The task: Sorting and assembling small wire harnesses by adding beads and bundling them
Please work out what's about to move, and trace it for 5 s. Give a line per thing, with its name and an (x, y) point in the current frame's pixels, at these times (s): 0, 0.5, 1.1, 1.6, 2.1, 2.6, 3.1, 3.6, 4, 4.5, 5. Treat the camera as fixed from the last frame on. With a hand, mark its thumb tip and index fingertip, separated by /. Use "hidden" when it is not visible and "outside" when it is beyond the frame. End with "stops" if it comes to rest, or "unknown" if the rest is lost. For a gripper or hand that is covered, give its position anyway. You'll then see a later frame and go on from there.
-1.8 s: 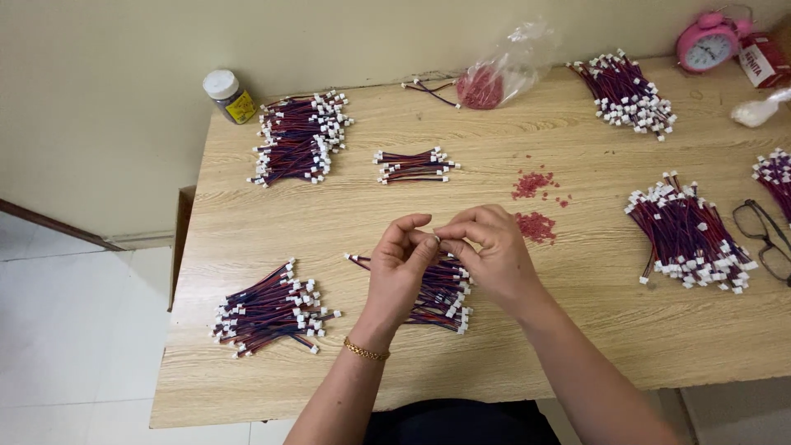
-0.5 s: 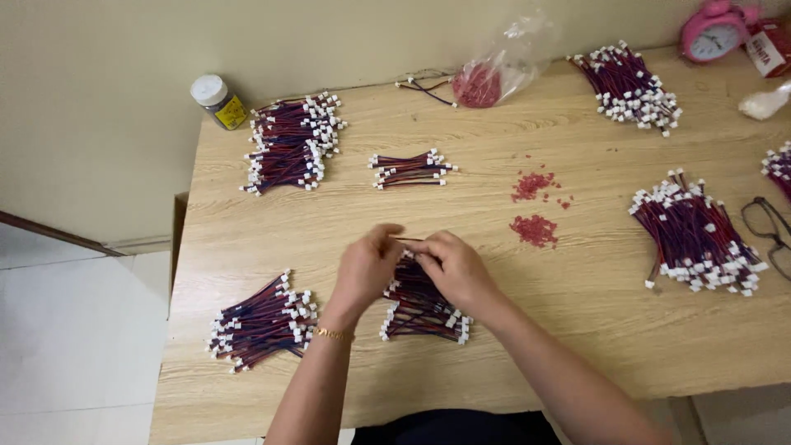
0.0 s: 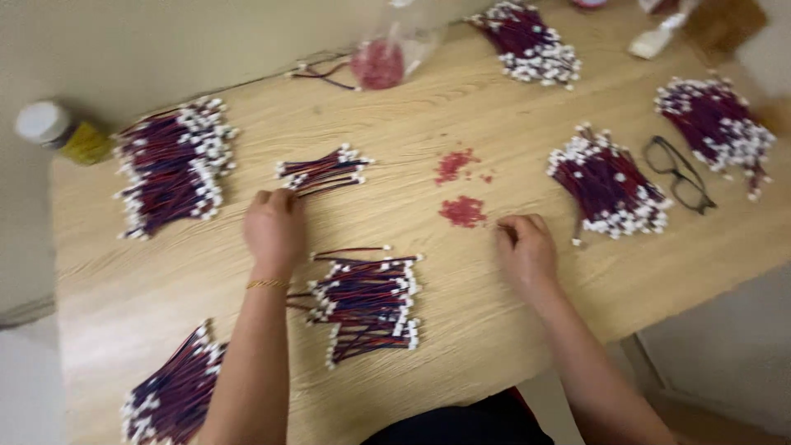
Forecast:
red and blue wire harness with white connectors: (328, 188) (324, 184) (377, 242) (379, 250) (363, 273) (366, 284) (363, 282) (360, 272) hidden hidden hidden
red and blue wire harness with white connectors: hidden hidden hidden hidden hidden hidden hidden hidden hidden (319, 183) (290, 208)
left hand: (297, 203)/(291, 198) (293, 207)/(288, 205) (333, 261)/(333, 250) (333, 274)/(334, 258) (344, 274)/(330, 255) (349, 284)/(338, 262) (339, 283)/(326, 260) (345, 292)/(337, 268) (280, 221)/(272, 208) (285, 206)/(276, 205) (276, 238)/(268, 234)
right hand: (501, 231)/(501, 223) (484, 225)/(489, 223) (429, 237)/(418, 229) (356, 274)/(350, 268) (352, 282)/(353, 276) (349, 300)/(350, 295) (347, 299)/(343, 291) (353, 288)/(339, 281) (477, 233)/(477, 222) (477, 233)/(480, 225) (488, 245)/(473, 234)

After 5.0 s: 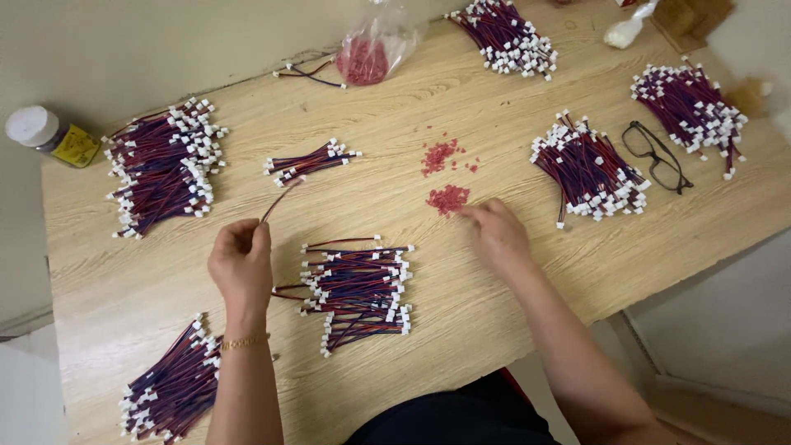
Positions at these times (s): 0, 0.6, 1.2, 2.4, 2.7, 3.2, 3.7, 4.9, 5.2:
red and blue wire harness with white connectors: (279, 198) (304, 206) (368, 231) (359, 253) (364, 259) (362, 263) (355, 260) hidden hidden
red and blue wire harness with white connectors: hidden hidden hidden hidden hidden hidden hidden (317, 168) (320, 185)
left hand: (267, 227)/(259, 224) (284, 238)/(275, 235) (330, 240)/(330, 230) (342, 256)/(325, 236) (348, 265)/(331, 239) (343, 270)/(327, 236) (342, 275)/(333, 245) (291, 184)/(282, 173) (290, 203)/(278, 197)
right hand: (475, 230)/(460, 219) (472, 224)/(471, 213) (431, 228)/(435, 220) (348, 262)/(345, 255) (351, 269)/(343, 253) (350, 281)/(344, 268) (351, 275)/(336, 267) (501, 215)/(495, 214) (483, 238)/(484, 229)

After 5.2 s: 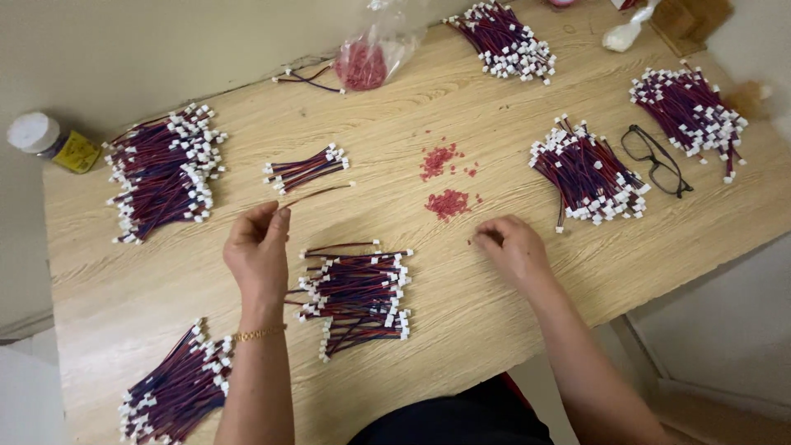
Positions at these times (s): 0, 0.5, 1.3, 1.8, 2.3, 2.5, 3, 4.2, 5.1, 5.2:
red and blue wire harness with white connectors: (316, 193) (338, 223) (350, 228) (355, 242) (365, 244) (353, 258) (367, 264) (354, 260) hidden hidden
left hand: (287, 211)/(275, 205) (301, 249)/(296, 244) (317, 256)/(313, 249) (326, 253)/(324, 246) (327, 261)/(327, 249) (329, 262)/(321, 248) (344, 272)/(333, 253) (292, 251)/(291, 233) (280, 198)/(271, 200) (280, 205)/(272, 205)
right hand: (481, 244)/(482, 235) (469, 245)/(474, 244) (444, 231)/(448, 226) (393, 248)/(383, 237) (350, 260)/(344, 242) (346, 264)/(337, 257) (347, 277)/(344, 266) (330, 268)/(316, 263) (474, 200)/(479, 196) (471, 200)/(476, 200)

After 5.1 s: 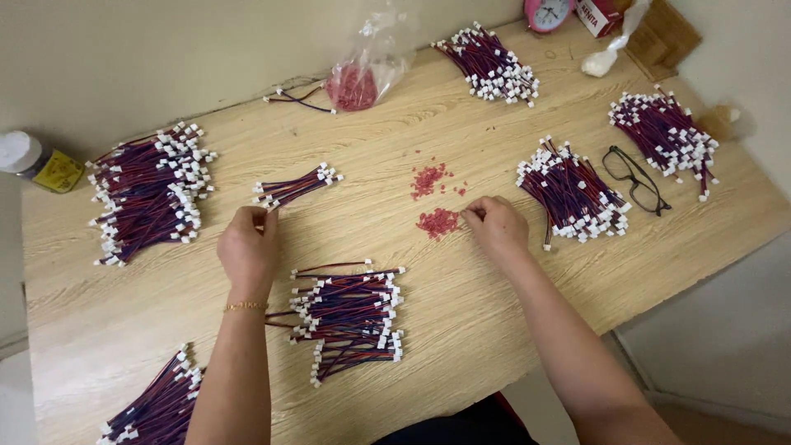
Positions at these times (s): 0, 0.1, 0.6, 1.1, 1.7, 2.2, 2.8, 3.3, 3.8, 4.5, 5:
red and blue wire harness with white connectors: (307, 189) (306, 192) (296, 217) (322, 229) (355, 246) (363, 260) (310, 244) (319, 245) (335, 248) (346, 257) (347, 272)
left hand: (272, 214)/(263, 216) (273, 221)/(264, 221) (262, 243)/(256, 237) (290, 250)/(282, 244) (331, 257)/(328, 246) (331, 267)/(330, 253) (255, 272)/(256, 260) (268, 274)/(271, 264) (284, 274)/(288, 265) (320, 269)/(318, 258) (328, 275)/(313, 258)
right hand: (466, 215)/(470, 211) (462, 215)/(468, 214) (472, 218)/(474, 211) (457, 208)/(462, 209) (372, 237)/(366, 235) (349, 267)/(346, 258) (399, 247)/(393, 242) (491, 242)/(480, 229) (460, 222)/(464, 220) (365, 266)/(356, 256) (334, 278)/(331, 274)

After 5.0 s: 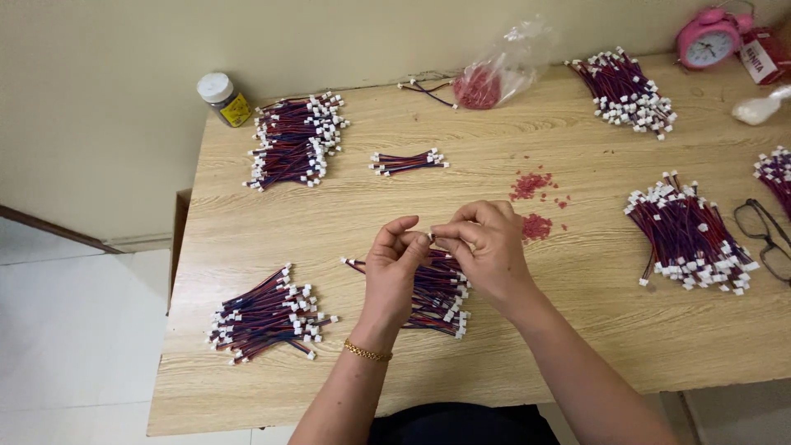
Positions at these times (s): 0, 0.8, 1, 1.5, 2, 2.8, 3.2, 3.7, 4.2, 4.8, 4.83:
red and blue wire harness with white connectors: (445, 237) (455, 248) (455, 256) (441, 248) hidden hidden hidden hidden hidden hidden hidden
red and blue wire harness with white connectors: hidden hidden hidden hidden (418, 169) (396, 183) (392, 183) (408, 190) (412, 190) (437, 189) (439, 191)
left hand: (426, 237)/(416, 220) (426, 248)/(418, 222) (431, 258)/(425, 228) (380, 211)/(379, 203) (391, 180)/(389, 175) (375, 207)/(374, 198) (374, 203)/(372, 193) (376, 195)/(377, 191) (378, 195)/(379, 193) (399, 205)/(399, 199) (400, 208)/(401, 201)
right hand: (436, 236)/(434, 231) (440, 252)/(435, 244) (442, 263)/(438, 253) (419, 253)/(411, 247) (572, 240)/(574, 229) (544, 264)/(548, 253) (564, 253)/(567, 247) (546, 249)/(536, 240) (557, 258)/(547, 252) (541, 251)/(547, 252) (543, 250)/(548, 249)

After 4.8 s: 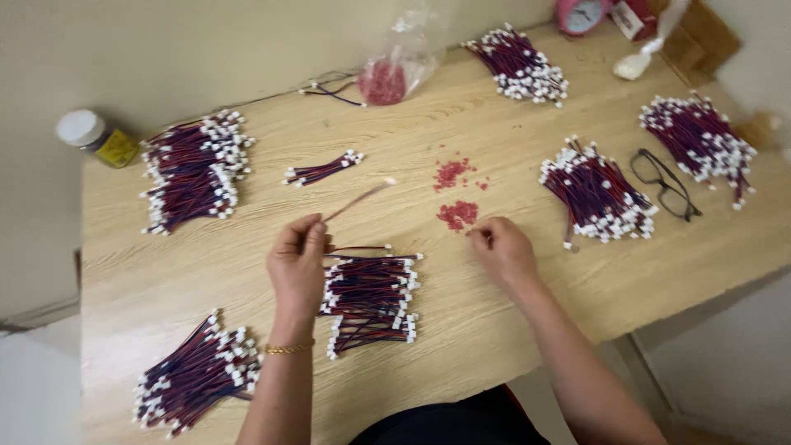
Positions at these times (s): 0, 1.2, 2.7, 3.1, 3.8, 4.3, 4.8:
red and blue wire harness with white connectors: (356, 200) (373, 244) (369, 258) hidden hidden hidden hidden
left hand: (318, 226)/(318, 219) (352, 248)/(347, 234) (344, 276)/(342, 253) (309, 243)/(306, 234) (308, 189)/(302, 181) (304, 196)/(303, 193) (302, 212)/(309, 205)
right hand: (473, 234)/(478, 232) (364, 247)/(357, 244) (375, 270)/(371, 258) (457, 240)/(467, 228) (466, 231)/(472, 228) (462, 228)/(456, 220) (431, 247)/(429, 233)

